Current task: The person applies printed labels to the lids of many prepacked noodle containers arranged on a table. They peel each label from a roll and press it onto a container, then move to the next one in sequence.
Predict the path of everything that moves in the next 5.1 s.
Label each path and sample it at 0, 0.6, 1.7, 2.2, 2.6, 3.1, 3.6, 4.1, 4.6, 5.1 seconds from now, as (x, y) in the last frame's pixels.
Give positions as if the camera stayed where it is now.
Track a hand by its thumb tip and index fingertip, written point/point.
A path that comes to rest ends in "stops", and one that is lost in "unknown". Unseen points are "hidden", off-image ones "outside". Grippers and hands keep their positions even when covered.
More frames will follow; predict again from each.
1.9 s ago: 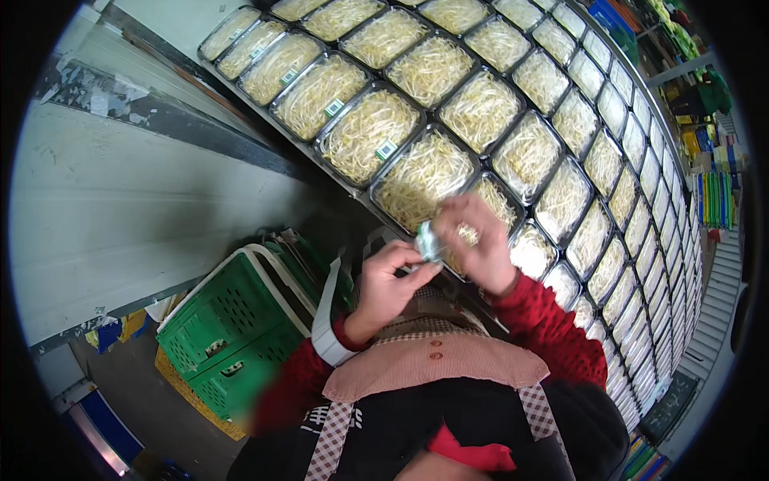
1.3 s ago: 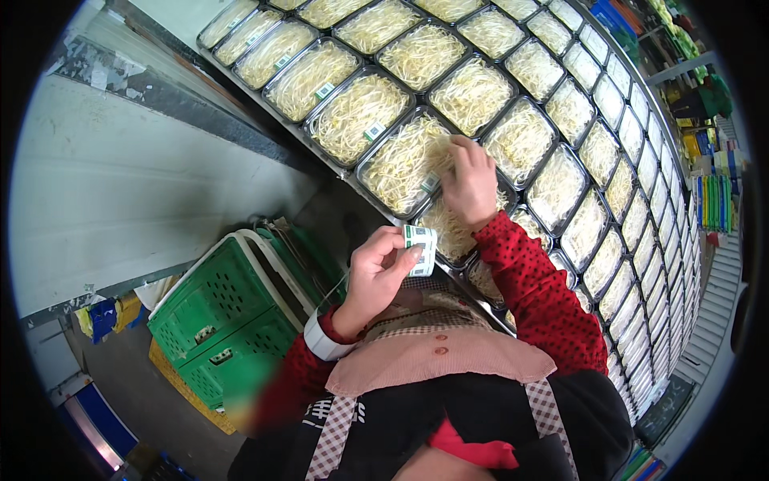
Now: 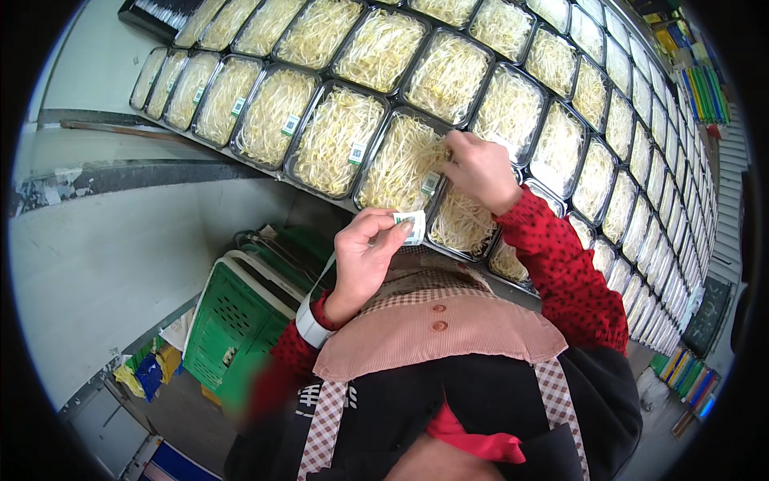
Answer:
strip of printed labels: (410, 227) (463, 242) (469, 246) (501, 276) (516, 290) (526, 271) (543, 276) (554, 287) (570, 280) (569, 305)
small green-white QR label: hidden hidden hidden hidden hidden hidden (585, 230) (563, 265) (577, 265) (577, 265)
small green-white QR label: hidden hidden hidden hidden hidden hidden hidden hidden (548, 268) (594, 265)
left hand: (407, 228)/(403, 225) (459, 254)/(450, 252) (461, 241)/(455, 240) (492, 275)/(484, 276) (509, 288)/(503, 291) (515, 280)/(513, 278) (531, 284)/(528, 284) (550, 286)/(549, 282) (562, 283)/(563, 277) (563, 304)/(562, 300)
right hand: (440, 171)/(454, 160) (513, 213)/(508, 207) (489, 237)/(492, 226) (552, 237)/(554, 236) (538, 241)/(535, 232) (536, 281)/(535, 274) (588, 248)/(589, 244) (571, 260)/(575, 256) (580, 288)/(579, 277) (609, 282)/(610, 280)

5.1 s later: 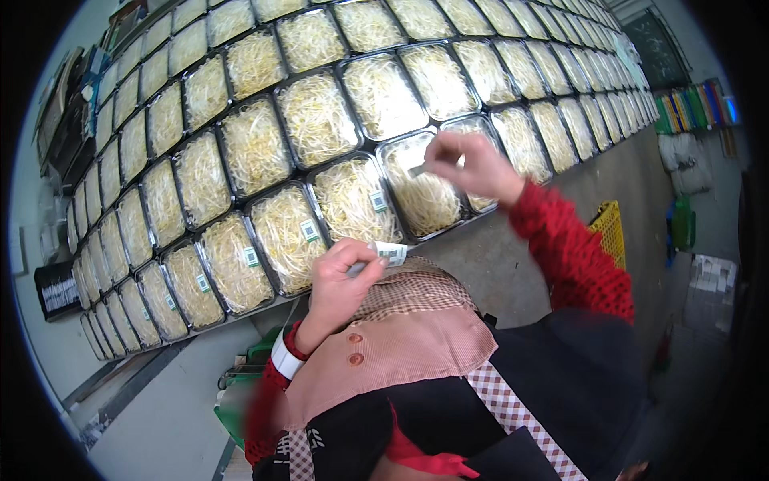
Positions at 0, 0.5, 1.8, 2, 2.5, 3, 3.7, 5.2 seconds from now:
strip of printed labels: (389, 254) (387, 253) (379, 253) (373, 249) (365, 240) (364, 242) (353, 260) (338, 240)
small green-white QR label: (417, 171) hidden (379, 203) stops
left hand: (378, 261)/(372, 260) (377, 262)/(371, 260) (371, 258)/(365, 258) (367, 255)/(362, 255) (360, 237)/(358, 236) (357, 242)/(357, 240) (345, 256)/(348, 262) (315, 231)/(315, 237)
right hand: (429, 177)/(431, 172) (448, 172)/(447, 167) (442, 179)/(437, 159) (436, 180)/(425, 159) (443, 177)/(437, 153) (445, 177)/(438, 152) (443, 177)/(434, 150) (393, 141)/(391, 134)

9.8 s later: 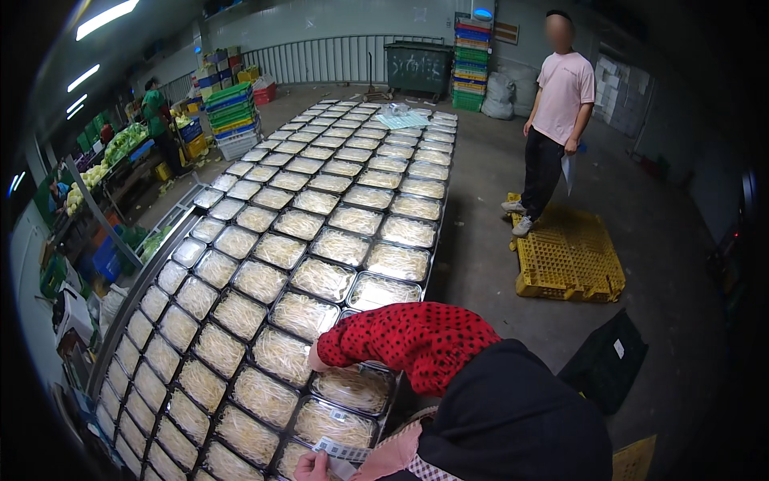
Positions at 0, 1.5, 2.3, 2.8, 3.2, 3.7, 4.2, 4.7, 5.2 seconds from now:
strip of printed labels: (338, 450) (340, 461) (334, 463) (353, 436) (349, 445) (333, 449) (338, 458) outside outside
small green-white QR label: hidden hidden (326, 451) (285, 337) stops
small green-white QR label: hidden hidden hidden hidden hidden hidden (258, 433) (256, 414) (241, 440)
left hand: (322, 454)/(322, 458) (335, 464)/(334, 464) (319, 462)/(320, 464) (347, 442)/(346, 444) (345, 450)/(345, 453) (326, 449)/(327, 452) (333, 460)/(334, 463) (314, 480)/outside outside
right hand: (336, 366)/(329, 363) (264, 378)/(262, 376) (322, 451)/(312, 443) (285, 339)/(283, 338) (298, 334)/(294, 330) (318, 424)/(303, 414) (262, 430)/(260, 428) (250, 415)/(240, 406) (264, 471)/(260, 468)

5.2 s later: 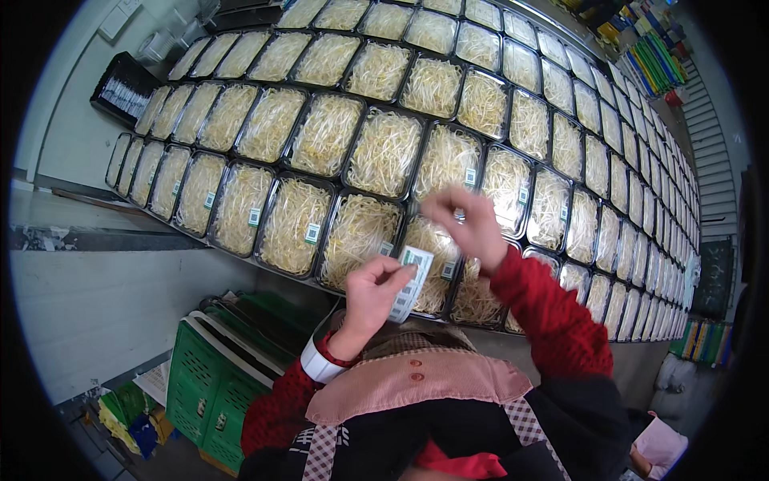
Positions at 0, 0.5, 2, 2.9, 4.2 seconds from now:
strip of printed labels: (411, 280) (390, 281) (230, 254) (247, 249) (200, 224)
small green-white QR label: hidden (413, 160) hidden (369, 140) (369, 140)
left hand: (411, 273)/(405, 276) (386, 278)/(379, 279) (230, 259)/(228, 262) (247, 249)/(243, 254) (196, 209)/(200, 214)
right hand: (425, 209)/(426, 202) (410, 161)/(417, 151) (359, 137)/(358, 126) (265, 211)/(266, 188) (197, 223)/(205, 207)

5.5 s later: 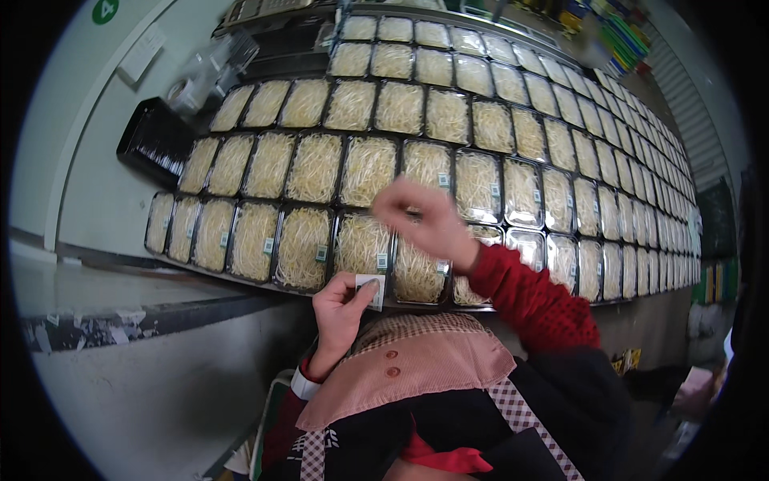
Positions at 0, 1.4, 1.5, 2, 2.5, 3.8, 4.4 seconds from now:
strip of printed labels: (370, 291) (347, 264) (340, 266) (335, 264) (316, 262) (275, 244) (269, 234)
small green-white QR label: hidden (328, 213) (324, 192) (321, 183) hidden hidden hidden
left hand: (371, 285)/(370, 284) (347, 255)/(344, 263) (341, 260)/(339, 264) (330, 255)/(325, 265) (311, 249)/(309, 246) (266, 234)/(264, 234) (268, 234)/(266, 238)
right hand: (381, 219)/(380, 210) (331, 209)/(331, 207) (323, 184)/(324, 186) (330, 177)/(328, 174) (350, 169)/(338, 154) (279, 176)/(280, 162) (248, 152)/(247, 150)

